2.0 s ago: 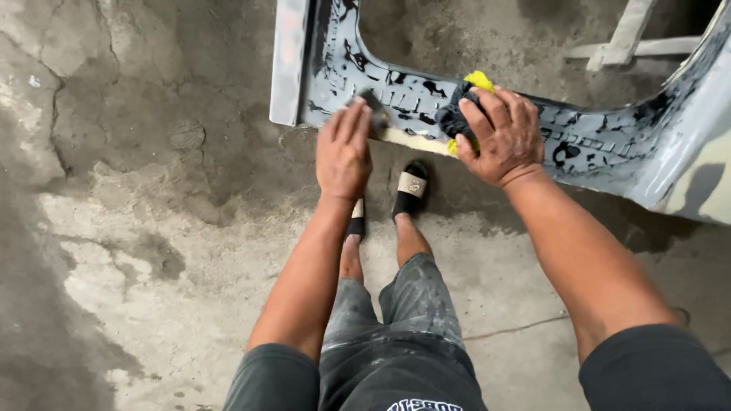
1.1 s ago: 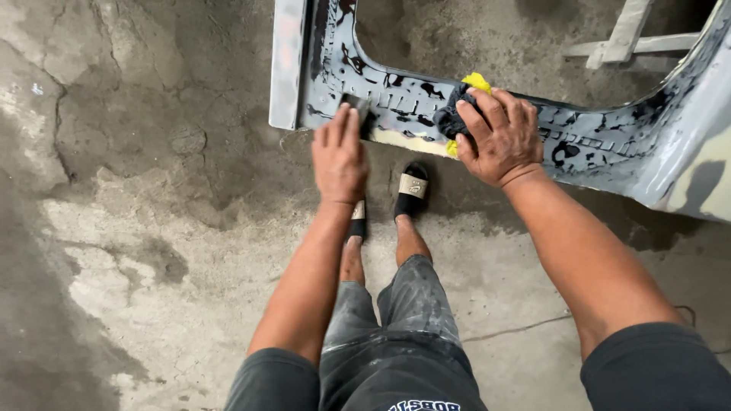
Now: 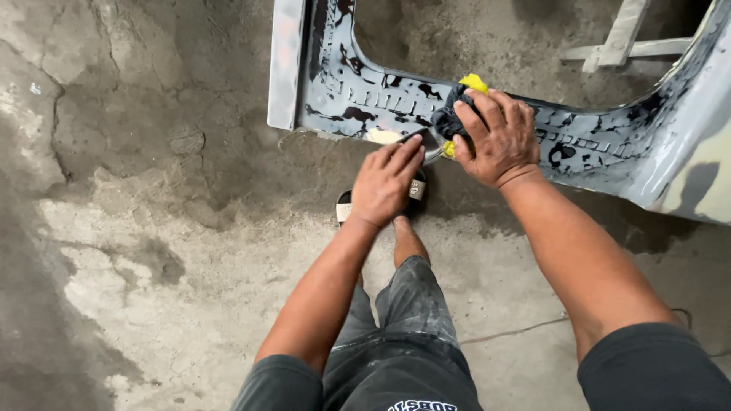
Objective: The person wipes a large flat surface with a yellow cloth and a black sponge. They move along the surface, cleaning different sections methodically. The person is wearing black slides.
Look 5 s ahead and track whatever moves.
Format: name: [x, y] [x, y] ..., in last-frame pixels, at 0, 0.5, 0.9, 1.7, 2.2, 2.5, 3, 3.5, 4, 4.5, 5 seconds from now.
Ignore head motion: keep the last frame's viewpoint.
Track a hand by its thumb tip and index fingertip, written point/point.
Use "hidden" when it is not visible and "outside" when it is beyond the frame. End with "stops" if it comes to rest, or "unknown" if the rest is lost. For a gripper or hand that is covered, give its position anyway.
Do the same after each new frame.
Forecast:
black sanding sponge block: [421, 145] [398, 133] [423, 142] [411, 132] [422, 141] [362, 114] [384, 117] [405, 124] [422, 137] [398, 134] [297, 143]
yellow and dark grey cloth: [458, 115] [456, 115] [457, 115] [458, 116] [457, 115] [458, 114] [456, 114] [458, 115] [461, 114] [457, 115] [359, 96]
left hand: [405, 172]/[421, 147] [389, 157]/[400, 137] [394, 164]/[413, 140] [398, 165]/[414, 139] [395, 164]/[414, 135] [355, 148]/[362, 115] [369, 151]/[381, 118] [390, 149]/[403, 130] [400, 165]/[415, 137] [385, 169]/[396, 143] [301, 158]/[295, 138]
right hand: [456, 140]/[458, 105] [457, 137]/[457, 104] [456, 138]/[456, 104] [456, 139]/[457, 104] [457, 137]/[458, 104] [456, 137]/[455, 105] [457, 139]/[456, 105] [456, 139]/[458, 105] [457, 138]/[458, 105] [457, 138]/[457, 107] [322, 105]/[324, 93]

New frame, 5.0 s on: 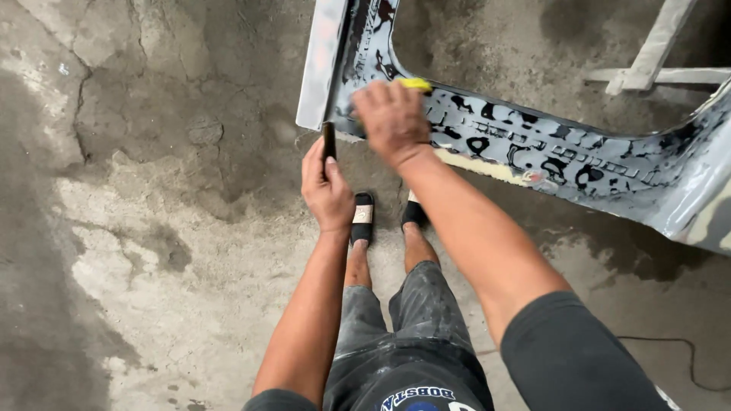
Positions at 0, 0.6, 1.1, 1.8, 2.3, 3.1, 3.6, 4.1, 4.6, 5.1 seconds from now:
black sanding sponge block: [329, 144] [323, 153] [309, 158] [467, 151] [479, 167] [409, 132] [426, 138] [394, 131] [446, 149] [440, 145]
yellow and dark grey cloth: [394, 103] [404, 95] [354, 111] [521, 140] [521, 140] [526, 140] stops
left hand: [331, 159]/[327, 138] [322, 167]/[318, 151] [308, 171]/[303, 156] [437, 167]/[452, 149] [469, 188]/[482, 173] [401, 155]/[412, 135] [417, 156]/[433, 138] [397, 152]/[405, 135] [437, 177]/[449, 159] [439, 174]/[450, 159]
right hand: [357, 108]/[360, 96] [388, 100]/[386, 76] [330, 118]/[333, 109] [518, 150]/[528, 129] [518, 156]/[522, 129] [524, 155]/[520, 127] [525, 156]/[522, 128] stops

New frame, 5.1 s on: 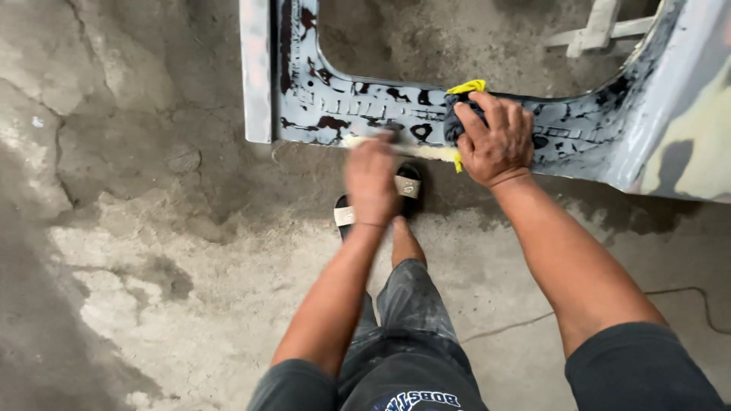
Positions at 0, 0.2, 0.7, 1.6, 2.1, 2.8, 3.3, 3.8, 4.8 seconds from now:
black sanding sponge block: [386, 137] [411, 139] [372, 119] [388, 106] [347, 102] [363, 126] [337, 125] [468, 137] [488, 153]
yellow and dark grey cloth: [465, 118] [465, 119] [464, 117] [466, 119] [459, 116] [465, 118] [423, 115] [553, 123] [567, 125]
left hand: [390, 166]/[397, 149] [400, 166]/[408, 146] [371, 145]/[373, 125] [393, 128]/[399, 110] [371, 119]/[368, 102] [360, 151]/[360, 131] [345, 153]/[337, 126] [459, 162]/[467, 139] [488, 182]/[503, 165]
right hand: [470, 130]/[461, 106] [468, 131]/[458, 104] [467, 132]/[457, 107] [470, 132]/[461, 105] [465, 133]/[459, 105] [466, 137]/[465, 111] [377, 129]/[391, 122] [547, 132]/[561, 122] [550, 137]/[571, 104]

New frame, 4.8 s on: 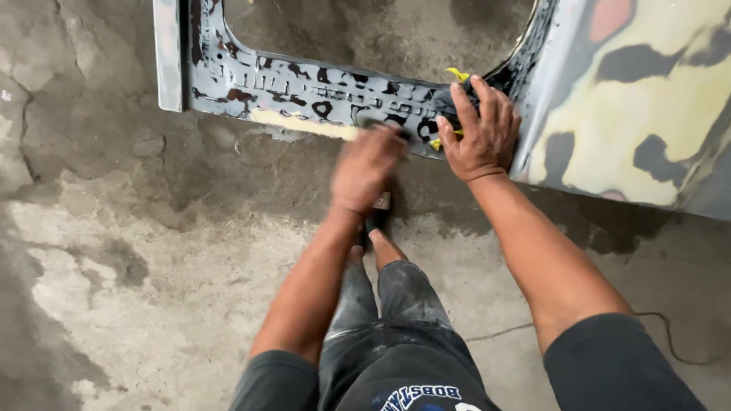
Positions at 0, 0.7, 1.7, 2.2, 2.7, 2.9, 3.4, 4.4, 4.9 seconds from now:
black sanding sponge block: [383, 132] [359, 120] [378, 138] [398, 143] [394, 145] [328, 130] [306, 118] [331, 105] [330, 105]
left hand: [383, 161]/[397, 145] [372, 142]/[380, 121] [377, 164]/[394, 146] [401, 174]/[413, 155] [385, 168]/[392, 151] [333, 156]/[346, 129] [321, 142]/[327, 118] [352, 123]/[348, 106] [348, 122]/[343, 104]

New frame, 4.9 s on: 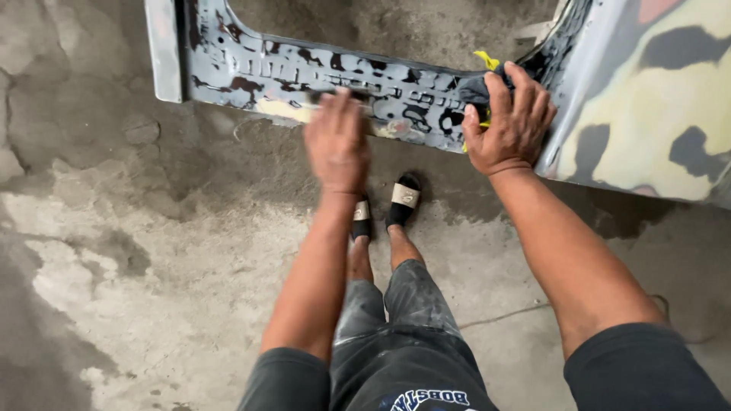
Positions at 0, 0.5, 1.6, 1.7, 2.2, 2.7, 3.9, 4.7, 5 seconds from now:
black sanding sponge block: [340, 100] [335, 102] [318, 117] [398, 128] [327, 118] [264, 110] [210, 86] [324, 71] [418, 87]
yellow and dark grey cloth: [482, 94] [479, 95] [479, 96] [479, 97] [477, 98] [480, 98] [311, 86] [475, 95] [480, 93]
left hand: [359, 118]/[354, 99] [356, 119]/[350, 100] [332, 129]/[331, 110] [401, 161]/[412, 142] [335, 141]/[337, 114] [285, 127]/[279, 106] [219, 108]/[217, 86] [347, 103]/[349, 75] [419, 118]/[433, 86]
right hand: [466, 110]/[487, 78] [466, 110]/[483, 81] [469, 111]/[487, 78] [468, 114]/[486, 82] [467, 113]/[485, 83] [466, 112]/[485, 80] [312, 92]/[299, 79] [468, 101]/[487, 73] [465, 100]/[485, 70]

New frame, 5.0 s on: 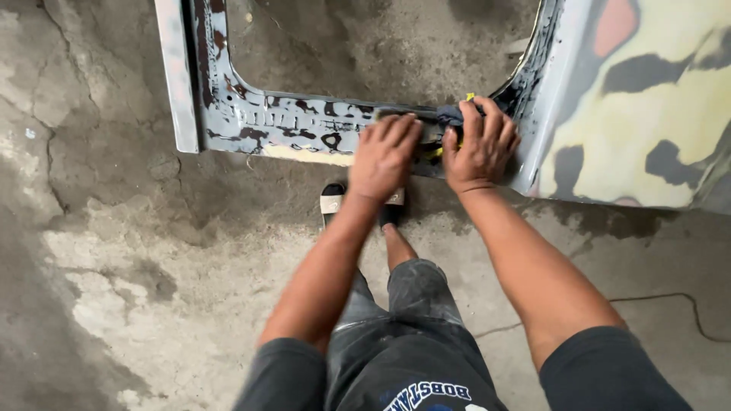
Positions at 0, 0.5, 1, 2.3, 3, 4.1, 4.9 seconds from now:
black sanding sponge block: [402, 122] [368, 117] [365, 121] [372, 120] [321, 115] [289, 115] [338, 118]
left hand: [406, 149]/[415, 121] [366, 133]/[362, 101] [368, 138]/[372, 110] [392, 143]/[398, 114] [341, 137]/[341, 105] [306, 122]/[297, 98] [337, 138]/[349, 113]

